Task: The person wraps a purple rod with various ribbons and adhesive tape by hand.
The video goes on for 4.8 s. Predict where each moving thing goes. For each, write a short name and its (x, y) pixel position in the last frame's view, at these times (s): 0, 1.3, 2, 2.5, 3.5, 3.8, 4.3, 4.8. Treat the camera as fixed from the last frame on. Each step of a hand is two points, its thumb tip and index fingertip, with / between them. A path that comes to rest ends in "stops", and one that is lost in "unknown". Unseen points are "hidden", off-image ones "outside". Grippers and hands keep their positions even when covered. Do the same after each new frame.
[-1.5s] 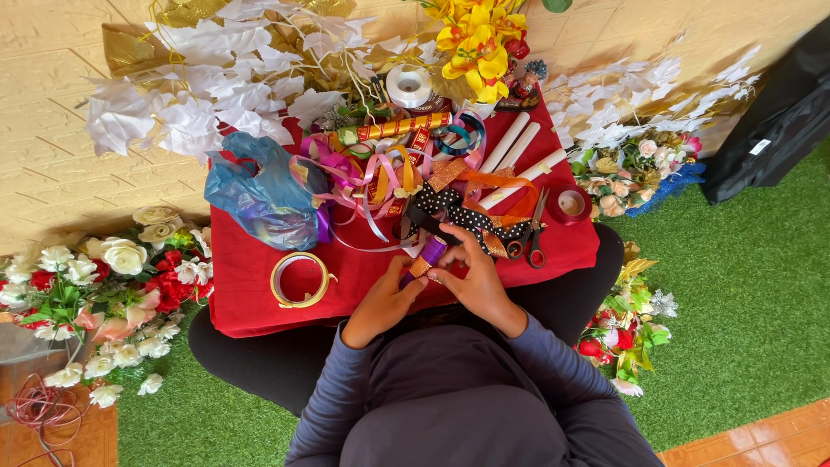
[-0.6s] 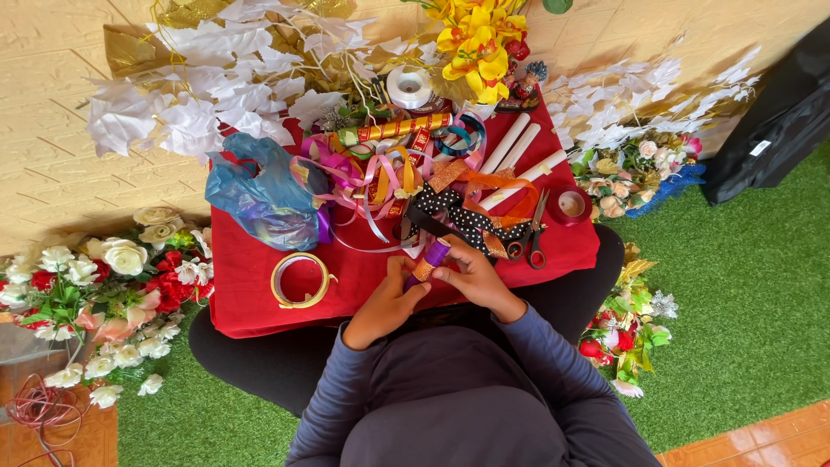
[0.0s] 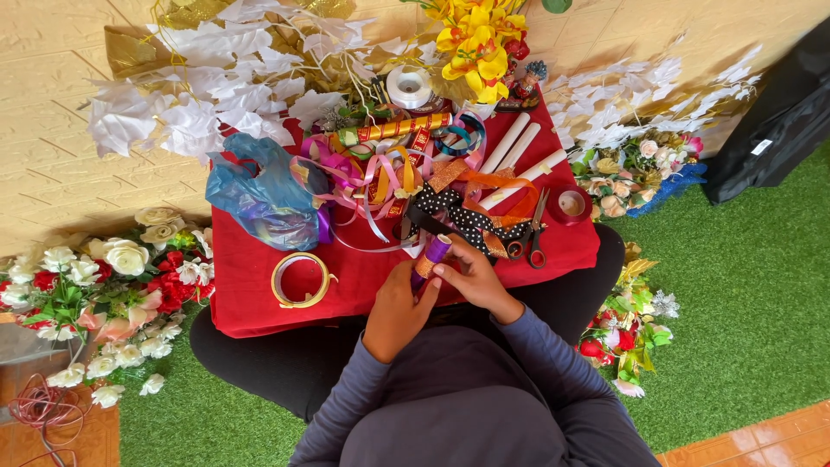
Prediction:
purple rod with gold bands: (424, 266) (414, 261) (418, 263) (416, 260) (424, 302) stops
left hand: (437, 280)/(419, 267) (422, 271)/(410, 283) (425, 273)/(409, 277) (422, 275)/(404, 272) (415, 270)/(434, 276) (430, 265)/(444, 269) (425, 263)/(440, 287) (430, 256)/(439, 287)
right hand: (431, 268)/(430, 262) (431, 268)/(432, 266) (432, 265)/(430, 258) (430, 272)/(426, 257) (437, 261)/(436, 245) stops

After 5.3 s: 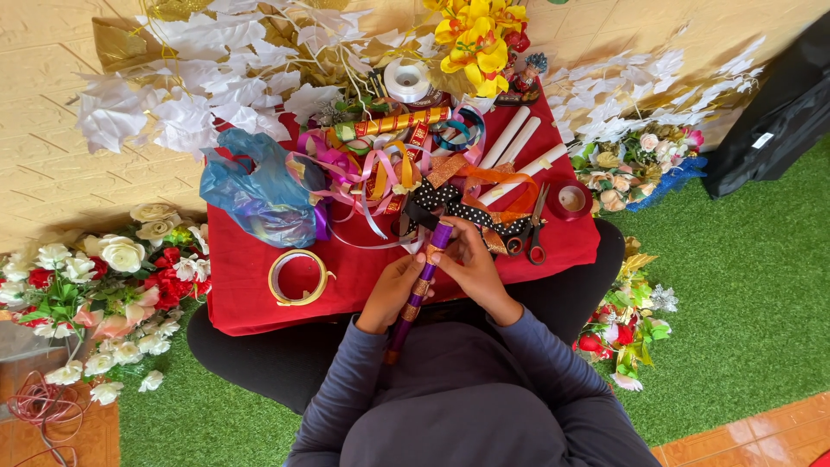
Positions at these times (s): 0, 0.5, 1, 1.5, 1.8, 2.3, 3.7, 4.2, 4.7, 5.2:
purple rod with gold bands: (416, 293) (414, 288) (421, 250) (422, 250) (423, 249) (411, 269) (397, 273) stops
short copper glitter ribbon piece: (432, 254) (429, 252) (425, 245) (426, 245) (427, 245) (421, 233) (402, 243) (396, 241) (401, 245) (401, 246)
left hand: (423, 252)/(432, 268) (418, 249)/(429, 265) (426, 254)/(412, 250) (433, 258)/(413, 255) (434, 258)/(414, 252) (424, 240)/(413, 234) (390, 246)/(392, 221) (382, 243)/(388, 221) (385, 244)/(388, 222) (388, 246)/(387, 223)
right hand: (428, 256)/(443, 214) (439, 255)/(431, 248) (438, 250)/(441, 241) (435, 250)/(438, 239) (441, 246)/(441, 239) (434, 231)/(433, 227) (400, 250)/(412, 240) (405, 248)/(410, 245) (416, 242)/(423, 230) (411, 240)/(409, 238)

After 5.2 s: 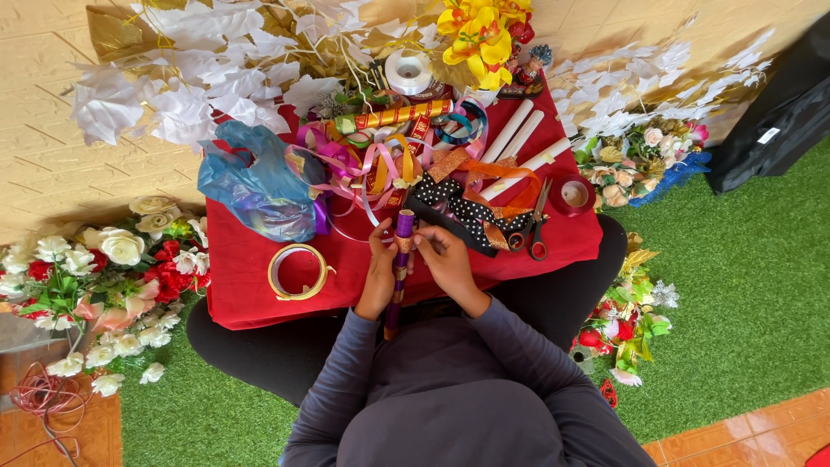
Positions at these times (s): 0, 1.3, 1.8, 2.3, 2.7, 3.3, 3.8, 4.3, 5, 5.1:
left hand: (390, 244)/(389, 221) (403, 249)/(401, 241) (413, 259)/(403, 236) (400, 256)/(409, 235) (399, 253)/(408, 231) (416, 264)/(387, 225) (419, 262)/(395, 238) (416, 255)/(394, 247) (405, 260)/(397, 244) (405, 260)/(398, 245)
right hand: (413, 238)/(411, 236) (404, 249)/(407, 239) (414, 250)/(415, 245) (411, 250)/(408, 247) (412, 250)/(421, 244) (403, 254)/(412, 243) stops

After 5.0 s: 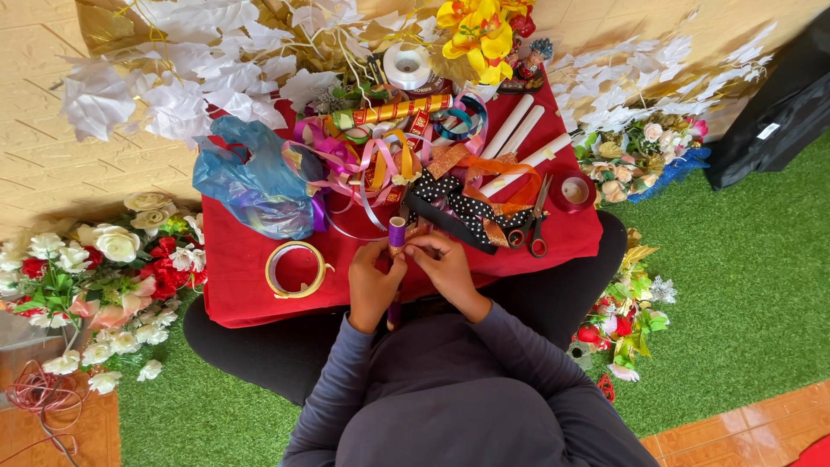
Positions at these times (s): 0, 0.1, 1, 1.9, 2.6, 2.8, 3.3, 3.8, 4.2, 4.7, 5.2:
purple rod with gold bands: (394, 274) (395, 274) (395, 273) (389, 276) (388, 275) (389, 275) (387, 277) (385, 278) (382, 280) (378, 285) (373, 287)
short copper glitter ribbon piece: (399, 252) (400, 252) (400, 250) (395, 250) (398, 250) (398, 252) (390, 256) (390, 253) (392, 257) (387, 258) (381, 256)
left hand: (404, 257)/(396, 241) (403, 257)/(397, 242) (407, 251)/(389, 235) (393, 254)/(377, 229) (397, 252)/(378, 232) (404, 251)/(384, 235) (400, 252)/(389, 240) (395, 252)/(385, 243) (392, 258)/(384, 246) (380, 269)/(369, 238) (373, 273)/(366, 257)
right hand: (402, 249)/(402, 241) (401, 248)/(405, 235) (401, 249)/(402, 242) (389, 271)/(397, 242) (382, 269)/(404, 216) (383, 269)/(405, 216) (400, 264)/(438, 225) (382, 282)/(400, 272) (386, 268)/(405, 258) (378, 268)/(398, 252) (381, 266)/(399, 241)

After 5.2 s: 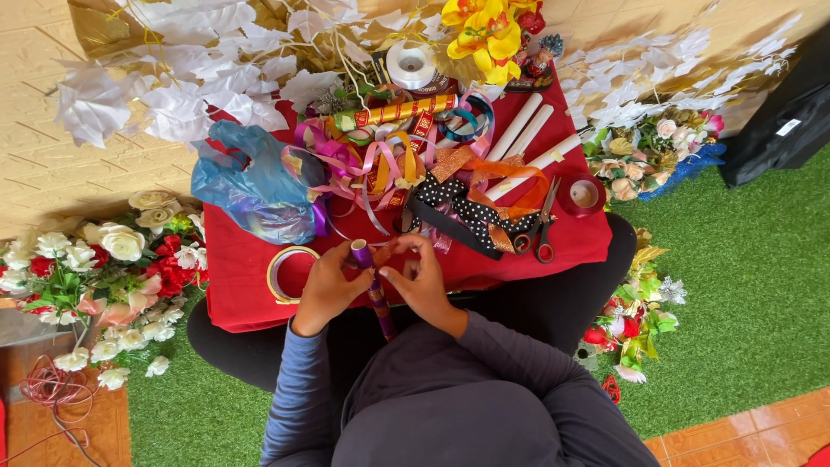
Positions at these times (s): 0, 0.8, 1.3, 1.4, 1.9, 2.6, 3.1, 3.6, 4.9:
purple rod with gold bands: (375, 289) (374, 291) (371, 289) (373, 287) (401, 271) stops
short copper glitter ribbon piece: (383, 257) (381, 258) (378, 254) (379, 254) (410, 229) (419, 226) (417, 234) (414, 236) (420, 233)
left hand: (375, 275)/(368, 258) (374, 279)/(367, 260) (369, 276)/(367, 252) (368, 277)/(368, 250) (389, 243)/(384, 202) (400, 229)/(380, 204) (402, 230)/(390, 208) (400, 232)/(391, 213) (406, 236)/(404, 205)
right hand: (383, 268)/(401, 241) (386, 261)/(391, 227) (376, 296)/(391, 234) (377, 293)/(389, 234) (398, 270)/(423, 212) (398, 263)/(443, 210) (413, 241)/(449, 198) (406, 243)/(437, 198) (424, 240)/(447, 202)

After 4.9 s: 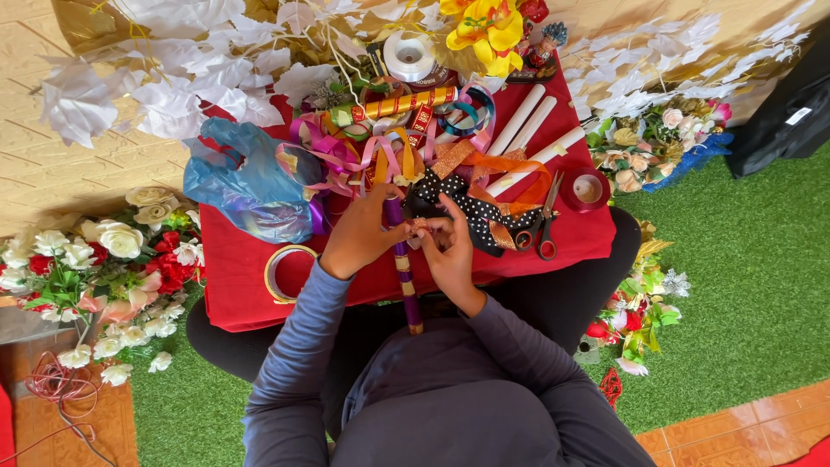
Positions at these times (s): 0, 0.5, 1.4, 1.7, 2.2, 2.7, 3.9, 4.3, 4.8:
short copper glitter ribbon piece: (419, 226) (416, 227) (405, 233) (403, 233) (401, 233) (390, 230) (388, 230) (394, 228) (403, 225)
left hand: (404, 229)/(403, 198) (401, 223)/(395, 199) (389, 220)/(394, 204) (394, 219)/(395, 205) (401, 219)/(400, 201) (383, 232)/(369, 202) (365, 220)/(373, 210) (384, 229)/(378, 213) (403, 231)/(380, 203)
right hand: (423, 232)/(446, 194) (423, 232)/(445, 196) (404, 238)/(430, 200) (397, 245)/(420, 207) (390, 249)/(410, 210) (400, 244)/(414, 206) (399, 233)/(408, 194) (401, 227)/(409, 195) (420, 219)/(424, 192)

